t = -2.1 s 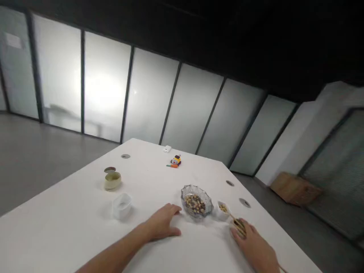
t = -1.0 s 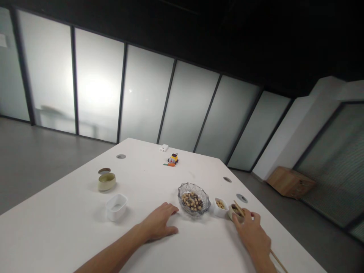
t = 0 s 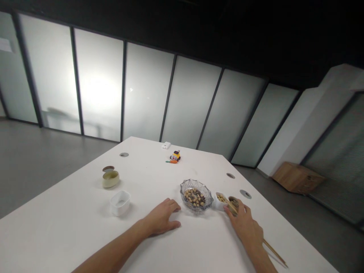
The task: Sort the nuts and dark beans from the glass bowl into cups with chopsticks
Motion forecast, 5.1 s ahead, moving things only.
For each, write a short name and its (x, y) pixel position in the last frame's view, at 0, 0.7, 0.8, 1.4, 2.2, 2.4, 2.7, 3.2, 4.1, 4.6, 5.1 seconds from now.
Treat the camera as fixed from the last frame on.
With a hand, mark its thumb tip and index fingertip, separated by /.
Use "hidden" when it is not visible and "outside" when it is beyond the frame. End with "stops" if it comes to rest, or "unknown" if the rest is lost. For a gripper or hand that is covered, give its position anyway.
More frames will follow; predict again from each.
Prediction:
wooden chopsticks: (254, 231) (245, 219) (247, 221) (218, 194) (210, 197) stops
small white plastic cup: (120, 202) (120, 202) (123, 202) (140, 198) (161, 194) (162, 194) (167, 198) stops
left hand: (179, 227)/(181, 214) (160, 196)/(164, 179) (145, 197)/(147, 175) (154, 197)/(161, 185) (163, 198)/(161, 181) (163, 200)/(160, 181) (164, 209)/(166, 186) stops
right hand: (228, 205)/(235, 201) (233, 207)/(235, 203) (233, 206)/(233, 207) (222, 189)/(213, 194) (206, 190)/(205, 194) (207, 190)/(205, 195) (208, 190)/(206, 192) (205, 191)/(204, 193) (206, 191)/(204, 197) (208, 191)/(206, 197) (205, 193)/(205, 197)

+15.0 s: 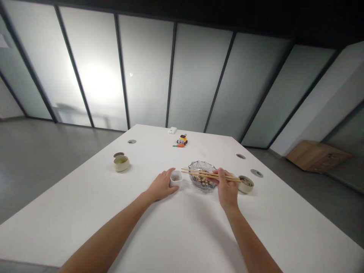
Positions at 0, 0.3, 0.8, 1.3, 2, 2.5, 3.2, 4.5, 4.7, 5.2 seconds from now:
wooden chopsticks: (211, 175) (221, 175) (219, 176) (218, 175) (218, 176) (220, 175) (222, 175) (218, 178) (218, 176) (220, 175)
right hand: (220, 168)/(214, 174) (225, 170)/(222, 177) (219, 170)/(218, 176) (219, 169)/(219, 177) (218, 170)/(219, 177) (222, 170)/(221, 175) (221, 171)/(221, 176) (213, 174)/(214, 178) (213, 174)/(213, 178) (218, 172)/(216, 175)

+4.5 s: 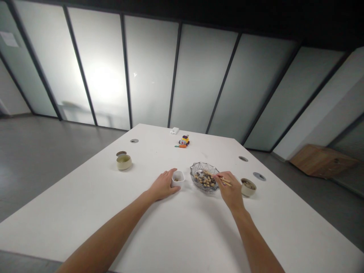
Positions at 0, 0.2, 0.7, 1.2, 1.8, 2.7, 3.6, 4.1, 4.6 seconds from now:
right hand: (214, 176)/(215, 179) (214, 176)/(214, 179) (219, 173)/(218, 176) (215, 175)/(215, 178) (215, 176)/(214, 179) (220, 173)/(218, 176) (218, 173)/(216, 177) (218, 172)/(215, 176) (222, 171)/(218, 177)

